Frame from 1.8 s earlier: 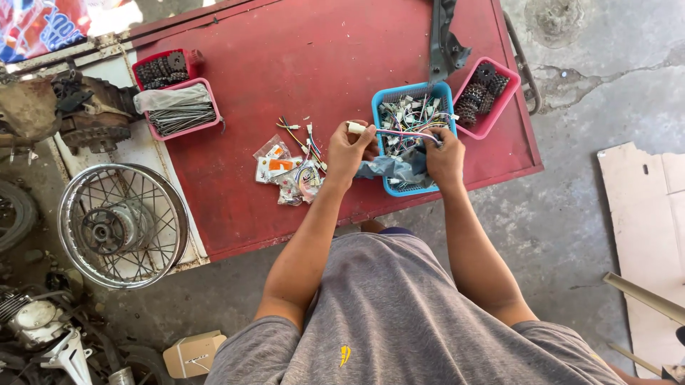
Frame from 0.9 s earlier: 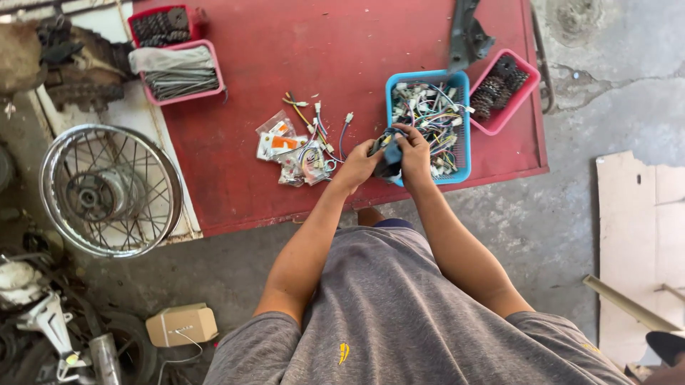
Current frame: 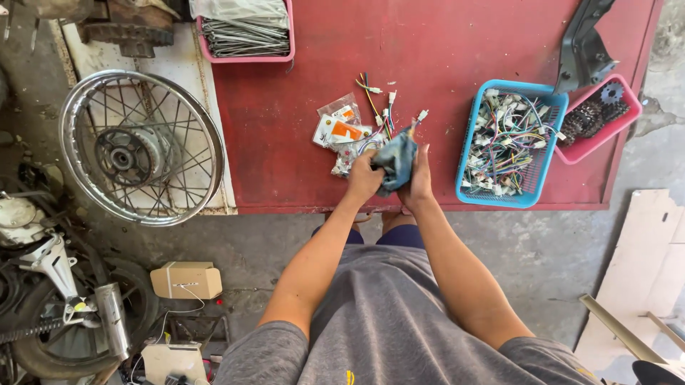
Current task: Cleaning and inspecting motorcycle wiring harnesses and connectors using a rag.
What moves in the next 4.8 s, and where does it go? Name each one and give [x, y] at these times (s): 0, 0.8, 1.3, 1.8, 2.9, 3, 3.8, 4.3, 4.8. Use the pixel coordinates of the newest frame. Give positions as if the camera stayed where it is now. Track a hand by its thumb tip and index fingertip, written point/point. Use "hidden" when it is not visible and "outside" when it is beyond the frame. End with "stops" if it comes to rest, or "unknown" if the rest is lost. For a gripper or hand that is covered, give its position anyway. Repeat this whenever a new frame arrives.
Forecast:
blue-grey rag: [395, 161] [397, 169] [420, 183] [418, 209] [362, 248] [358, 245] [350, 249] [354, 249] [358, 232]
pink, blue and white wire harness: [387, 139] [395, 201] [326, 320] stops
multicolour wire harness with white connector: hidden [383, 158] [389, 191] [392, 218] [351, 212] [343, 207] [318, 205] [311, 206] [273, 183]
left hand: [382, 170]/[386, 158] [385, 163]/[380, 156] [400, 196]/[392, 188] [406, 221]/[401, 217] [354, 208]/[356, 201] [341, 203]/[342, 200] [308, 188]/[308, 185] [281, 182]/[284, 177] [247, 177]/[251, 170]
right hand: [429, 146]/[402, 136] [392, 156]/[394, 155] [435, 169]/[437, 166] [436, 194]/[424, 193] [342, 224]/[347, 237] [339, 222]/[346, 232] [331, 231]/[339, 240] [335, 230]/[341, 238] [342, 213]/[346, 218]

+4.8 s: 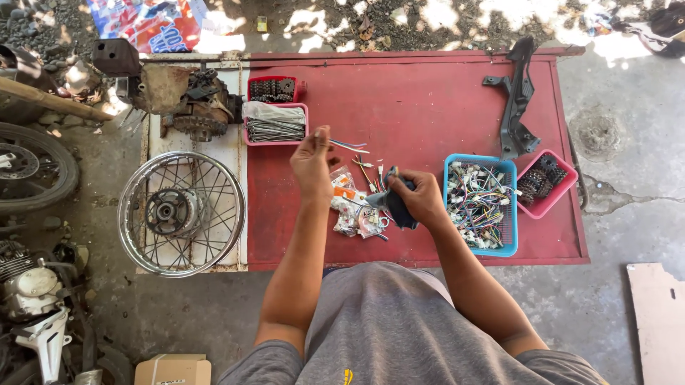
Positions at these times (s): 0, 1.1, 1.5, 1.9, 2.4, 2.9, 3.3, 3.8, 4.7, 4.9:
blue-grey rag: [397, 203] [397, 178] [394, 185] [396, 196] [399, 194] [397, 193] [400, 181] [403, 203] stops
multicolour wire harness with white connector: [340, 143] [381, 164] [382, 166] [376, 181] [382, 178] [381, 173] [384, 167] [385, 171] [381, 179] [382, 179]
left hand: [324, 131]/[326, 130] [390, 181]/[383, 161] [385, 182]/[383, 166] [379, 189]/[379, 168] [386, 185]/[386, 167] [385, 182]/[384, 165] [384, 175]/[384, 171] [391, 181]/[388, 183] [386, 190]/[380, 191] [386, 190]/[378, 193]
right hand: [387, 183]/[389, 189] [390, 160]/[391, 161] [394, 165]/[397, 181] [394, 186]/[387, 178] [397, 179]/[393, 177] [396, 178]/[392, 175] [404, 165]/[404, 158] [395, 180]/[397, 182] [395, 191]/[393, 192] [395, 192]/[391, 191]

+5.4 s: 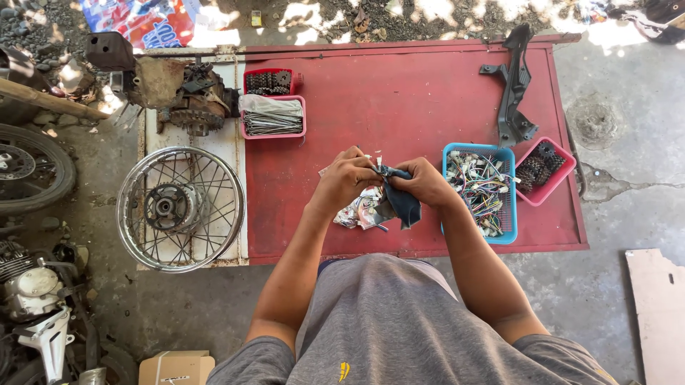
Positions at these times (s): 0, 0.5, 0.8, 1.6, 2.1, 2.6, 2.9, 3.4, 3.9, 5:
blue-grey rag: [400, 199] [394, 179] [387, 189] [390, 186] [391, 175] [390, 181] [390, 178] [388, 189] stops
multicolour wire harness with white connector: [378, 171] [380, 160] [374, 163] [376, 162] [378, 161] [373, 161] [374, 158] [370, 169] [369, 168] [378, 166]
left hand: [383, 181]/[377, 183] [382, 169]/[378, 164] [373, 168]/[376, 159] [375, 168]/[376, 168] [378, 164]/[383, 175] [375, 173]/[390, 176] [381, 165]/[392, 175] [370, 168]/[374, 183] [373, 169]/[383, 180] [379, 177]/[375, 188]
right hand: [391, 181]/[388, 179] [394, 159]/[394, 156] [381, 161]/[378, 157] [385, 159]/[380, 155] [402, 142]/[387, 142] [378, 161]/[381, 158] [385, 156]/[387, 165] [380, 176]/[379, 168] [381, 170]/[380, 165] [383, 166]/[384, 166]

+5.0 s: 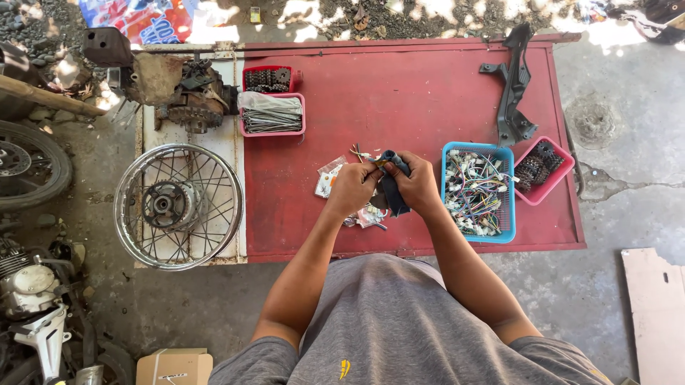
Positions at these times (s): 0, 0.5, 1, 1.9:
left hand: [379, 174]/[375, 185] [389, 173]/[383, 176] [376, 174]/[379, 184] [385, 163]/[390, 168]
right hand: [383, 163]/[385, 164] [387, 157]/[395, 173] [383, 162]/[382, 165] [417, 138]/[406, 151]

